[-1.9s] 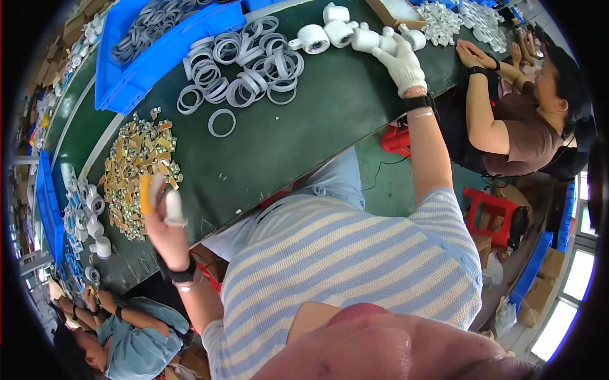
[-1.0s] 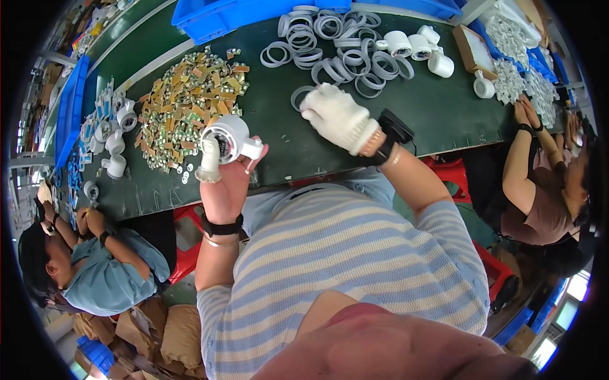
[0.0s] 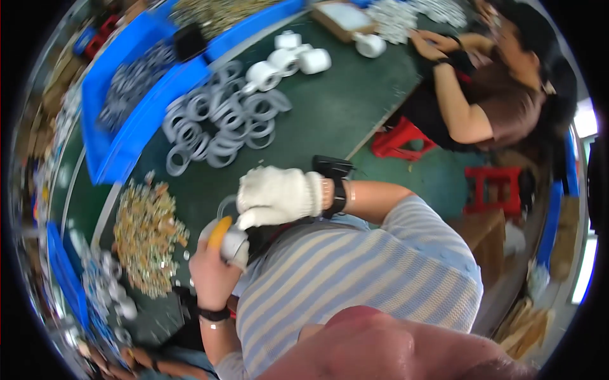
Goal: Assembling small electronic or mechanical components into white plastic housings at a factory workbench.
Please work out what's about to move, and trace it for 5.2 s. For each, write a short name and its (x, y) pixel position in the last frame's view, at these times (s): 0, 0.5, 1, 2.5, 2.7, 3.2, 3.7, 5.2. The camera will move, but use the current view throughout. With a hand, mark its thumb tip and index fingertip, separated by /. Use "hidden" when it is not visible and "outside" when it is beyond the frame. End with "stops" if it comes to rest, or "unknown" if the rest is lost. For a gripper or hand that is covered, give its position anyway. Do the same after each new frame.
white plastic housing: (233, 244) (226, 234) (212, 234) (243, 237) (267, 190) (254, 180) (255, 174) (272, 219)
gray plastic ring: (233, 211) (224, 205) (221, 189) (250, 247) (271, 188) (253, 176) (252, 172) (280, 225)
left hand: (243, 247)/(227, 221) (233, 244)/(220, 217) (224, 241)/(196, 219) (270, 251)/(237, 220) (205, 246)/(179, 242) (182, 243)/(178, 247) (207, 228)/(199, 223) (246, 230)/(240, 221)
right hand: (245, 230)/(254, 213) (248, 180)/(240, 175) (240, 206)/(235, 203) (238, 249)/(222, 224) (245, 186)/(255, 173) (262, 209)/(254, 200) (273, 199)/(261, 189) (258, 219)/(258, 212)

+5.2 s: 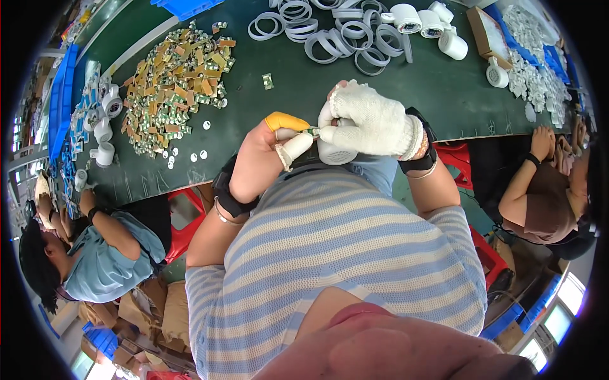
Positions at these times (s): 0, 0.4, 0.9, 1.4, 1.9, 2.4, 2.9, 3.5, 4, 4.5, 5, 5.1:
white plastic housing: (336, 144) (336, 144) (333, 150) (116, 151) (112, 102) (112, 102) (112, 102) hidden hidden hidden hidden hidden
white plastic housing: (497, 76) (497, 76) (497, 76) (497, 76) (497, 76) (448, 67) (254, 106) (302, 137) (284, 103) (291, 108) (294, 113) (296, 111)
gray plastic ring: hidden hidden hidden hidden hidden hidden (359, 36) (327, 98) (325, 103) (301, 124) (304, 129) (305, 128)
left hand: (303, 138)/(302, 124) (305, 144)/(300, 133) (305, 144)/(299, 136) (101, 158)/(95, 152) (125, 130)/(117, 121) (249, 128)/(240, 93) (253, 121)/(244, 85) (308, 156)/(312, 113) (275, 97)/(281, 75) (268, 132)/(278, 85) (311, 159)/(276, 86) (314, 160)/(277, 86)
right hand: (327, 135)/(330, 128) (322, 139)/(327, 131) (317, 147)/(322, 137) (341, 127)/(333, 110) (439, 78)/(439, 71) (454, 74)/(443, 62) (360, 54)/(362, 44) (344, 137)/(335, 125) (352, 113)/(334, 98) (326, 130)/(319, 113) stops

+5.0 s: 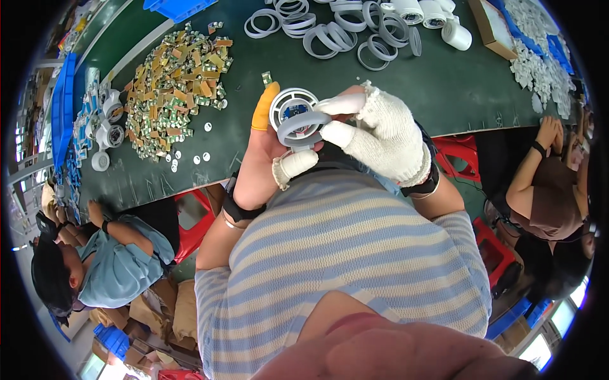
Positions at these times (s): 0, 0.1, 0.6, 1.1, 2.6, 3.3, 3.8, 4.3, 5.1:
white plastic housing: (295, 111) (296, 110) (299, 118) (316, 141) (343, 115) (339, 116) (337, 119) (331, 120) (87, 128)
gray plastic ring: (304, 128) (306, 127) (305, 128) (311, 156) hidden hidden hidden hidden hidden
small green circuit board: (266, 78) (266, 78) (266, 78) (266, 78) (319, 125) (319, 134) (320, 135) (316, 136) hidden
left hand: (314, 158)/(275, 84) (316, 159)/(276, 84) (315, 157)/(281, 90) (327, 176)/(327, 125) (313, 139)/(311, 120) (316, 143)/(312, 132) (316, 143)/(311, 134) (315, 143)/(307, 134) (85, 134)/(84, 126)
right hand: (328, 132)/(319, 109) (329, 131)/(321, 109) (331, 126)/(324, 97) (302, 154)/(308, 113) (338, 126)/(339, 124) (333, 141)/(334, 129) (332, 145)/(334, 133) (326, 142)/(328, 133) (356, 114)/(351, 97)

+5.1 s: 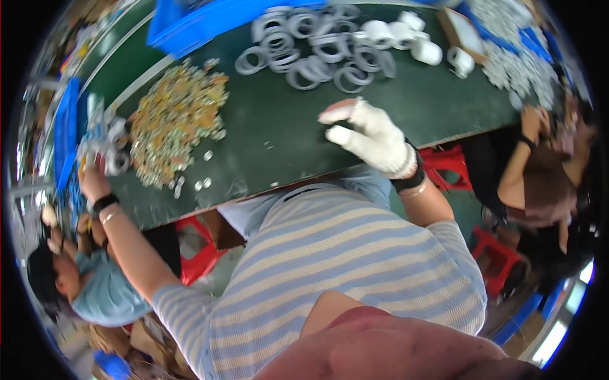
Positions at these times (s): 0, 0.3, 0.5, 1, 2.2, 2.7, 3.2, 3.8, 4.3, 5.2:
white plastic housing: (461, 62) (458, 59) (457, 57) (391, 75) (245, 166) (281, 162) (270, 130) (278, 139) (275, 137) (294, 155)
gray plastic ring: (253, 59) (253, 59) (253, 59) (253, 59) (278, 86) (300, 131) (286, 147) (285, 152) (286, 151) (294, 174)
gray plastic ring: (248, 64) (248, 64) (248, 64) (248, 64) (276, 90) stops
left hand: (91, 158)/(89, 151) (99, 154)/(97, 147) (129, 142)/(122, 128) (166, 217)/(356, 129) (245, 169)/(234, 141) (285, 179)/(286, 145) (265, 164)/(261, 112) (295, 177)/(262, 117) (296, 175)/(260, 118) (312, 184)/(297, 137)
right hand: (335, 135)/(330, 121) (447, 56)/(449, 55) (459, 54)/(462, 57) (395, 76)/(391, 57) (292, 101)/(289, 95) (324, 149)/(312, 143) (309, 152)/(297, 141) (309, 149)/(298, 138) (309, 150)/(299, 139) (283, 170)/(281, 133)

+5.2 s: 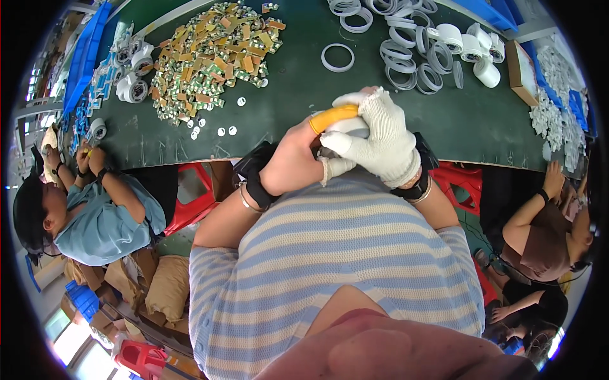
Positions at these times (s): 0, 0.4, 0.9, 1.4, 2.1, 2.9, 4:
white plastic housing: (346, 128) (403, 122) (401, 111) (371, 133) (369, 128) (288, 134) hidden
white plastic housing: (487, 73) (487, 73) (487, 73) (487, 73) (487, 73) (487, 73) (500, 81)
gray plastic ring: (338, 147) (407, 125) (404, 105) hidden hidden hidden hidden
small green circuit board: hidden hidden (270, 96) (345, 119) (346, 131) hidden hidden
left hand: (353, 164)/(353, 110) (227, 108)/(228, 94) (267, 110)/(262, 91) (334, 125)/(340, 109) (341, 139)/(340, 125) (248, 138)/(248, 123) (323, 133)/(317, 97)
right hand: (329, 141)/(338, 100) (394, 101)/(405, 103) (382, 134)/(391, 125) (371, 133)/(371, 126) (363, 142)/(365, 130) (377, 134)/(371, 105) (489, 74)/(502, 75)

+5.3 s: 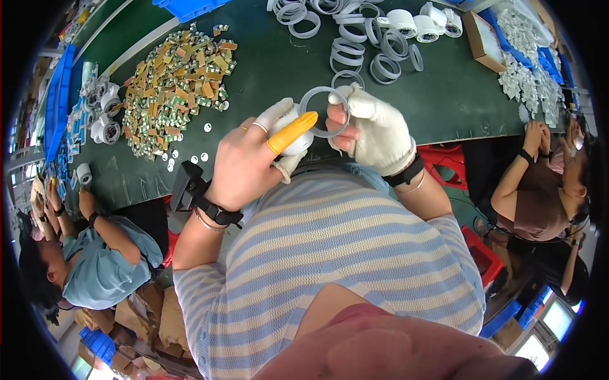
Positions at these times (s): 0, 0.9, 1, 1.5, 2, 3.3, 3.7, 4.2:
white plastic housing: (293, 133) (294, 113) (295, 114) (294, 115) (294, 121) (364, 108) (356, 107) (332, 124)
gray plastic ring: (324, 112) (303, 131) (302, 133) (302, 133) (302, 130) (364, 101) (359, 103) hidden
small green circuit board: hidden hidden hidden hidden hidden hidden (215, 85) (305, 133)
left hand: (291, 151)/(302, 119) (294, 161)/(279, 88) (305, 161)/(276, 89) (308, 161)/(275, 91) (307, 159)/(280, 94) (197, 108)/(197, 100) (213, 100)/(211, 91) (297, 141)/(298, 121)
right hand: (355, 99)/(335, 101) (331, 133)/(320, 122) (331, 136)/(320, 124) (331, 137)/(319, 125) (328, 132)/(321, 113) (353, 136)/(352, 123) (351, 120)/(354, 115) (323, 138)/(325, 133)

